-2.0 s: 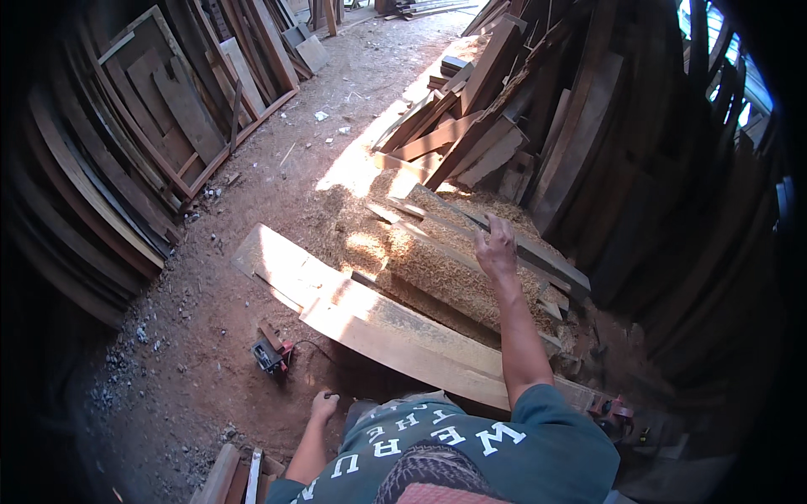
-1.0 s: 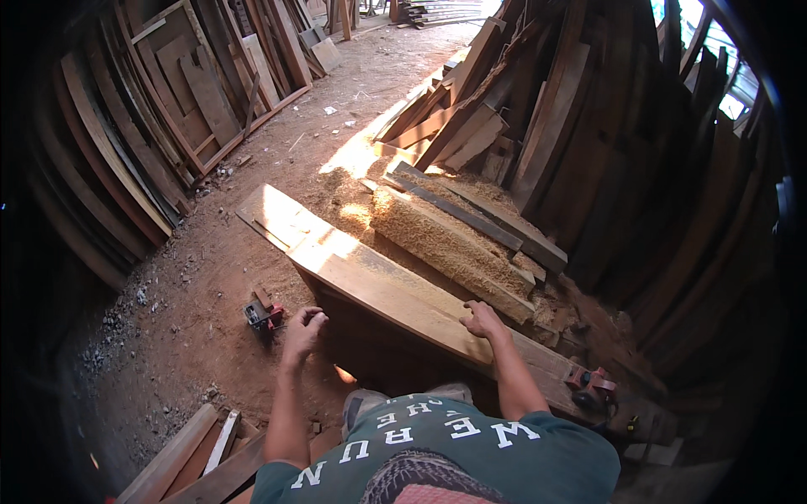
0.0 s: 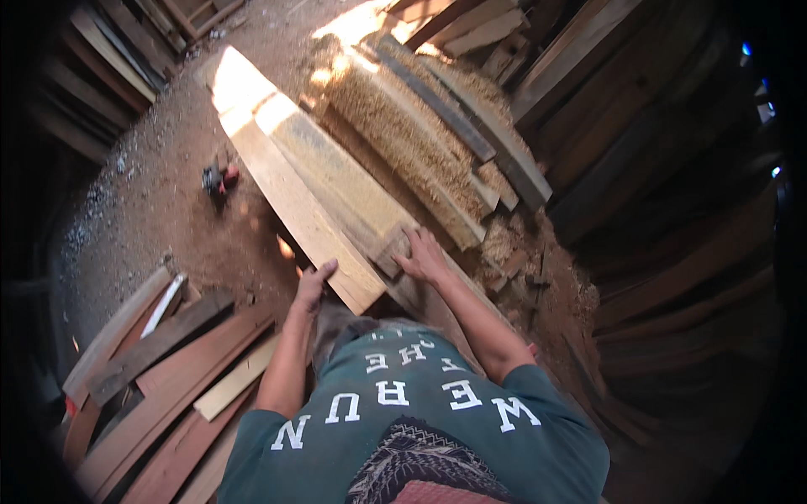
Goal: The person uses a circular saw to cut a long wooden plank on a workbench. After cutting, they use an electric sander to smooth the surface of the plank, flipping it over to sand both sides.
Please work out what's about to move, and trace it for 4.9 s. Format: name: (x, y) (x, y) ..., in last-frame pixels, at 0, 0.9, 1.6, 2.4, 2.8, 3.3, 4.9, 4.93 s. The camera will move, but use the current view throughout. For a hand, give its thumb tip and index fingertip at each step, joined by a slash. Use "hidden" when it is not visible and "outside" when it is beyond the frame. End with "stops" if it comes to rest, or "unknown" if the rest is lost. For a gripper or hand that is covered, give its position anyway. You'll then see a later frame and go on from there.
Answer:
long pale wooden plank: (293, 208) (317, 224) (331, 201) (305, 165) (308, 173) stops
red-orange electric planer with blue knob: (516, 363) (516, 363) (516, 363) (516, 363) (516, 363) (510, 357) (432, 313) (423, 312)
left hand: (333, 261)/(334, 259) (358, 289)/(354, 282) (354, 227)/(336, 219) (335, 193)/(313, 183) (314, 207)/(303, 200) (343, 323)/(334, 311) (410, 305)/(419, 301) (402, 305)/(413, 300)
right hand: (393, 257)/(402, 231) (390, 315)/(396, 293) (413, 292)/(421, 272) (394, 265)/(402, 241) (414, 275)/(434, 248) (521, 384)/(525, 369) (484, 321)/(485, 319) (473, 317)/(473, 315)

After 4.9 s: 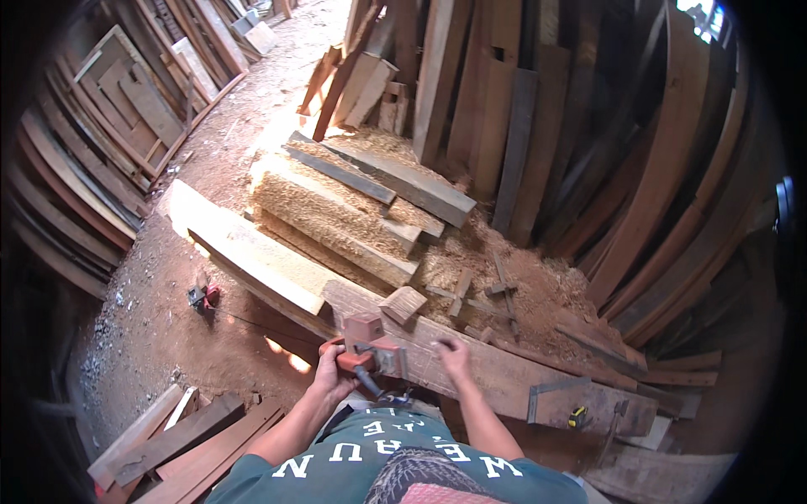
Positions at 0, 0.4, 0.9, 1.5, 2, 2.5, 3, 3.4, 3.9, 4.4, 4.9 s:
red-orange electric planer with blue knob: (366, 348) (339, 366) (341, 367) (336, 364) (343, 333) (325, 310) (295, 291) (228, 250) (176, 211) (165, 198) (222, 255)
left hand: (342, 346)/(357, 342) (322, 381)/(333, 377) (323, 379)/(336, 376) (320, 361)/(329, 357) (372, 350)/(348, 333) (339, 355)/(327, 339) (322, 452)/(326, 456) (294, 395)/(292, 394) (240, 376)/(242, 377) (219, 323)/(219, 322) (248, 264)/(241, 251)
right hand: (434, 344)/(435, 342) (348, 380)/(346, 376) (367, 338)/(366, 334) (440, 358)/(441, 350) (373, 333)/(373, 328) (358, 309)/(356, 300) (334, 305)/(334, 298) (270, 265)/(273, 261) (208, 224)/(213, 221) (180, 193)/(182, 195) (274, 275)/(271, 268)

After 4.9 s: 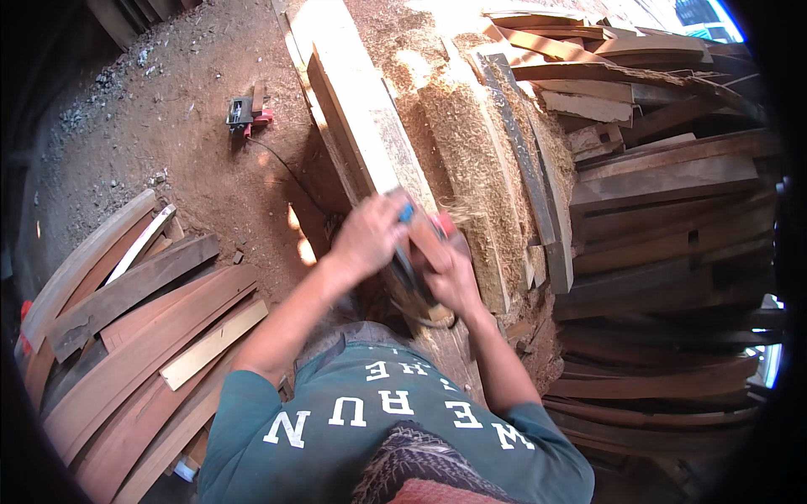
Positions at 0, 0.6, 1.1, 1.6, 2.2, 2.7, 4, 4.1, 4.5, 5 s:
long pale wooden plank: (367, 157) (367, 157) (367, 157) (367, 157) (367, 157) (367, 157) (397, 192) (396, 180) (380, 139) (311, 169)
red-orange electric planer with blue knob: (419, 246) (402, 195) (335, 29) (390, 180) (410, 221) (331, 35) (494, 343) (494, 340) (484, 339) (483, 337)
left hand: (404, 227)/(404, 200) (381, 176)/(383, 147) (286, 256)/(281, 241) (310, 269)/(303, 256) (325, 288)/(318, 273) (283, 261)/(276, 249) (453, 322)/(416, 277) (464, 331)/(410, 276) (476, 342)/(397, 234) (350, 354)/(328, 301)
right hand: (426, 265)/(424, 247) (411, 210)/(409, 200) (335, 19)/(339, 18) (403, 198)/(395, 178) (421, 241)/(419, 229) (334, 24)/(339, 28) (492, 364)/(498, 349) (493, 362)/(499, 346) (485, 360)/(489, 346) (484, 359)/(489, 343)

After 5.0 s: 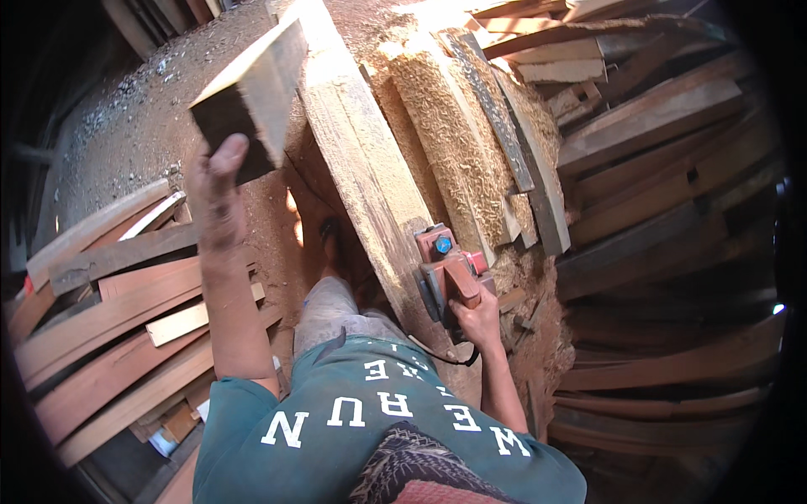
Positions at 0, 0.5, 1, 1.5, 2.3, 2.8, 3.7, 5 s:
long pale wooden plank: (262, 78) (319, 141) (343, 138) stops
red-orange electric planer with blue knob: (450, 273) (458, 262) (417, 254) (352, 130) (320, 71) (382, 212) (304, 47) (304, 23)
left hand: (235, 142)/(238, 122) (348, 251)/(317, 192) (362, 256)/(343, 221) (294, 277)/(283, 270) (303, 215)/(300, 201) (368, 303)/(374, 289) (353, 246)/(382, 219) (353, 250)/(387, 230)
right hand: (453, 300)/(458, 282) (455, 287)/(461, 271) (422, 282)/(424, 269) (360, 144)/(363, 138) (321, 68)/(314, 56) (392, 239)/(395, 222) (302, 30)/(303, 41) (298, 8)/(303, 15)

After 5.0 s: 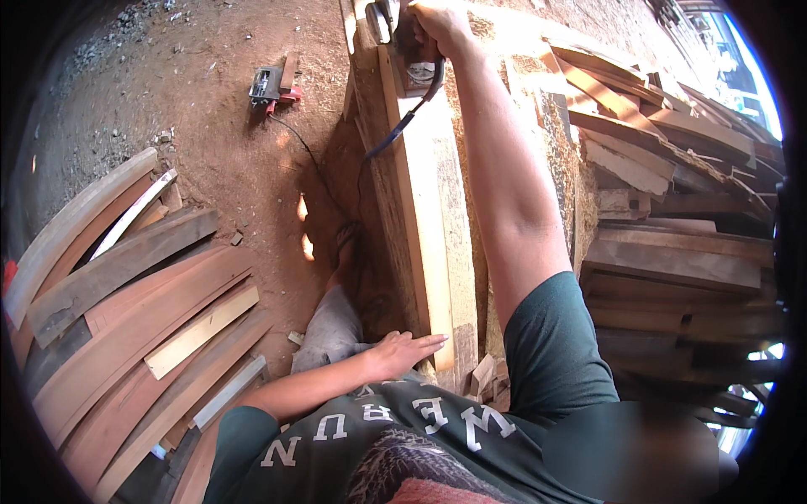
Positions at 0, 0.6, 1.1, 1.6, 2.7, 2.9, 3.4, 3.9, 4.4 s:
long pale wooden plank: (420, 202) (420, 202) (418, 218) (462, 227) (411, 223) (416, 214) stops
red-orange electric planer with blue knob: (406, 35) (442, 304) (481, 397) (494, 385) (495, 370) (467, 339) (413, 119) (422, 129) (401, 34)
left hand: (405, 355)/(441, 340) (390, 363)/(395, 346) (433, 348)/(409, 305) (508, 460)/(477, 373) (430, 355)/(409, 313) (411, 354)/(404, 317) (415, 366)/(440, 350) (404, 347)/(433, 340) (400, 346)/(427, 342)
right hand: (405, 9)/(407, 20) (448, 321)/(446, 308) (478, 413)/(487, 400) (490, 399)/(497, 388) (487, 389)/(496, 374) (465, 360)/(471, 347) (432, 114)/(417, 113) (435, 141)/(428, 115) (416, 15)/(415, 26)

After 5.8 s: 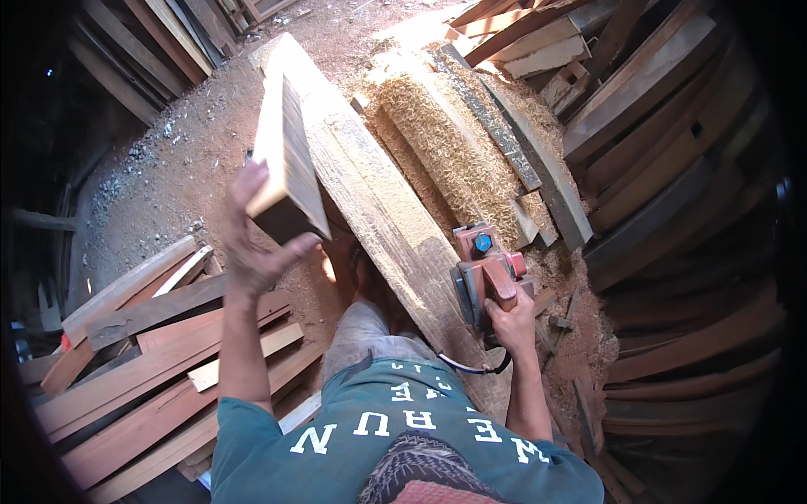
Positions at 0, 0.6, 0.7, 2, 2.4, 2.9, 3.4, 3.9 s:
long pale wooden plank: (285, 151) (303, 181) (313, 190) (352, 169) stops
red-orange electric planer with blue knob: (487, 277) (474, 278) (474, 277) (302, 105) (309, 91) (399, 242) (329, 151) (294, 76)
left hand: (323, 246)/(264, 170) (342, 267)/(294, 191) (356, 274)/(311, 204) (320, 273)/(313, 263) (351, 288)/(346, 276) (403, 321)/(405, 313) (389, 320)/(400, 310) (331, 273)/(327, 260)
right hand: (487, 300)/(493, 286) (474, 302)/(480, 283) (474, 301)/(479, 283) (300, 93)/(305, 98) (297, 71)/(298, 73) (413, 264)/(413, 257) (343, 158)/(338, 149) (280, 58)/(287, 67)

